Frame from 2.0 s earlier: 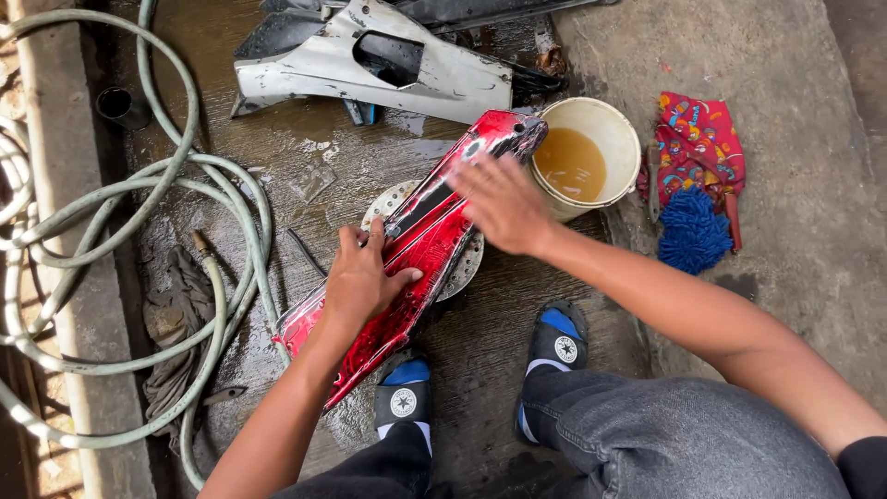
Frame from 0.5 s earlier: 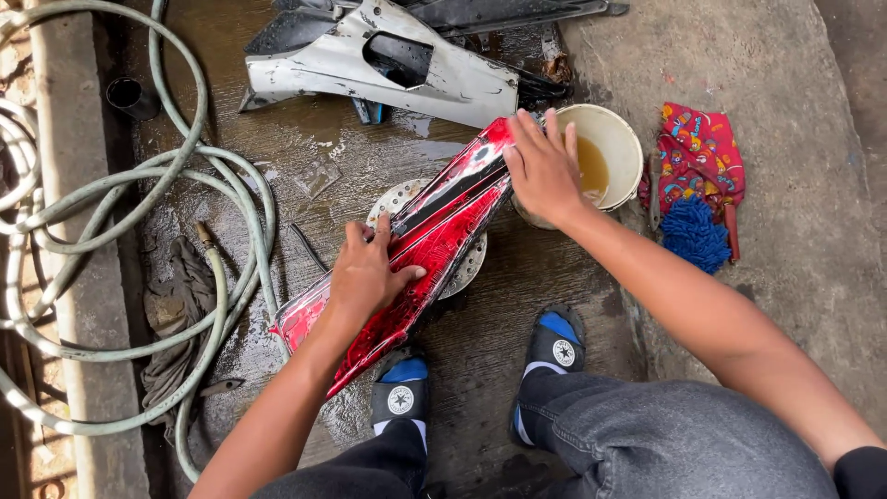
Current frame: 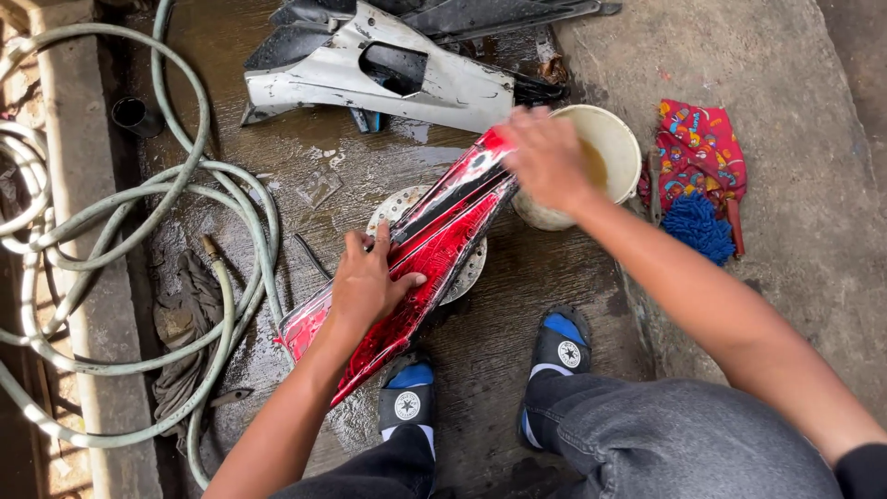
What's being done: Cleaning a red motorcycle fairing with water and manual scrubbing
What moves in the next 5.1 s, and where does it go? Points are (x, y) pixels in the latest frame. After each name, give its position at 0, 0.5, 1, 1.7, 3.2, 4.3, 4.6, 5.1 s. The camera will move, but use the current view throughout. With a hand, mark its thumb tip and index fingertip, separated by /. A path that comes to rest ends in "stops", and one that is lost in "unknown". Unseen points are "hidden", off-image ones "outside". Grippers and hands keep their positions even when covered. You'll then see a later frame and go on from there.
thin red stick tool: (370, 243) (404, 213) (500, 213) hidden (526, 167) (533, 159) (536, 159) (503, 181)
left hand: (428, 276)/(386, 224) (422, 224)/(420, 230) (466, 287)/(425, 209) (466, 284)/(453, 222) (445, 279)/(450, 223) (451, 284)/(448, 224) stops
right hand: (504, 153)/(502, 126) (457, 216)/(449, 198) (483, 218)/(494, 211) (518, 181)/(500, 173) (498, 191)/(477, 193) (501, 179)/(487, 179) (503, 177)/(486, 179) (476, 202)/(459, 204)

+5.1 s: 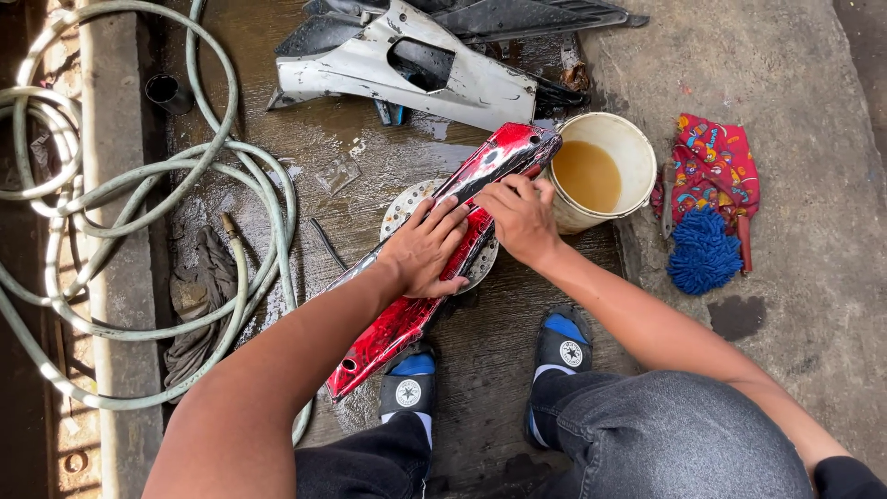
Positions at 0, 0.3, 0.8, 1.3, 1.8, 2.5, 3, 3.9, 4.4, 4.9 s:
thin red stick tool: (520, 180) (525, 177) (554, 165) (536, 170) (532, 178) (542, 172) stops
right hand: (492, 200)/(475, 201) (497, 197)/(479, 197) (515, 178)/(500, 176) (502, 187)/(486, 188) (495, 193)/(482, 192) (488, 198)/(475, 201) (509, 182)/(496, 182) (508, 184)/(494, 185) (490, 200)/(475, 202) (517, 182)/(500, 183)

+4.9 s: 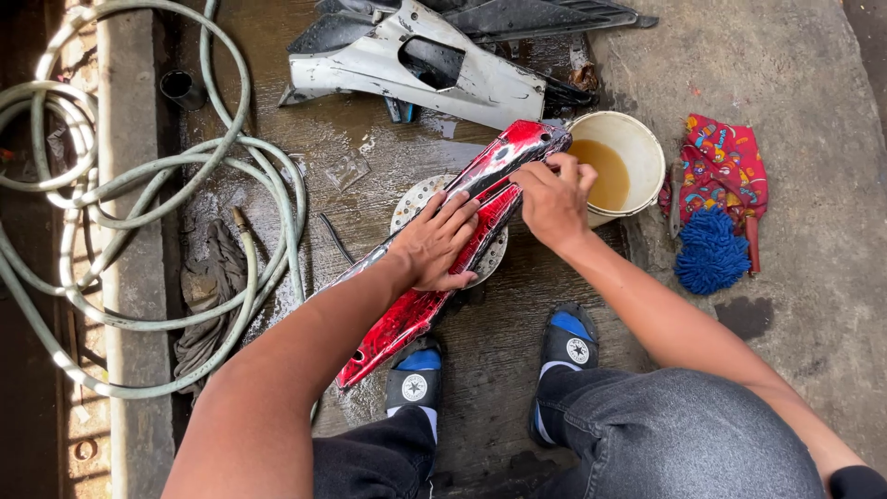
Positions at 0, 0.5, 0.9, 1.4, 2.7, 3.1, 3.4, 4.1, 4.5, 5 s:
thin red stick tool: (560, 166) (559, 168) (559, 170) (558, 172) hidden (528, 186) (501, 205) (507, 210) (506, 210) (489, 219)
right hand: (529, 179)/(512, 179) (500, 200)/(485, 202) (511, 191)/(497, 189) (519, 188)/(502, 187) (511, 192)/(498, 193) (497, 207)/(479, 212) (527, 203)/(515, 196) (599, 126)/(586, 135) (538, 151)/(525, 139) (496, 216)/(491, 210)

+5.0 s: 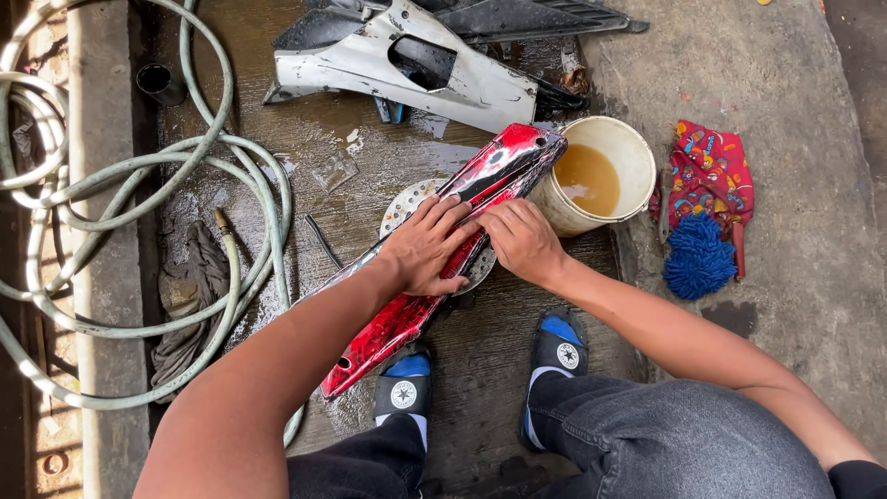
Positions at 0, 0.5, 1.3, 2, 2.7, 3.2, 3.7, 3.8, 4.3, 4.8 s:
right hand: (486, 222)/(480, 216) (537, 171)/(519, 164) (533, 175)/(512, 170) (523, 183)/(500, 183) (513, 192)/(495, 195) (513, 186)/(506, 186) (523, 176)/(511, 173) (512, 187)/(498, 183) (538, 159)/(520, 153) (520, 174)/(501, 170)

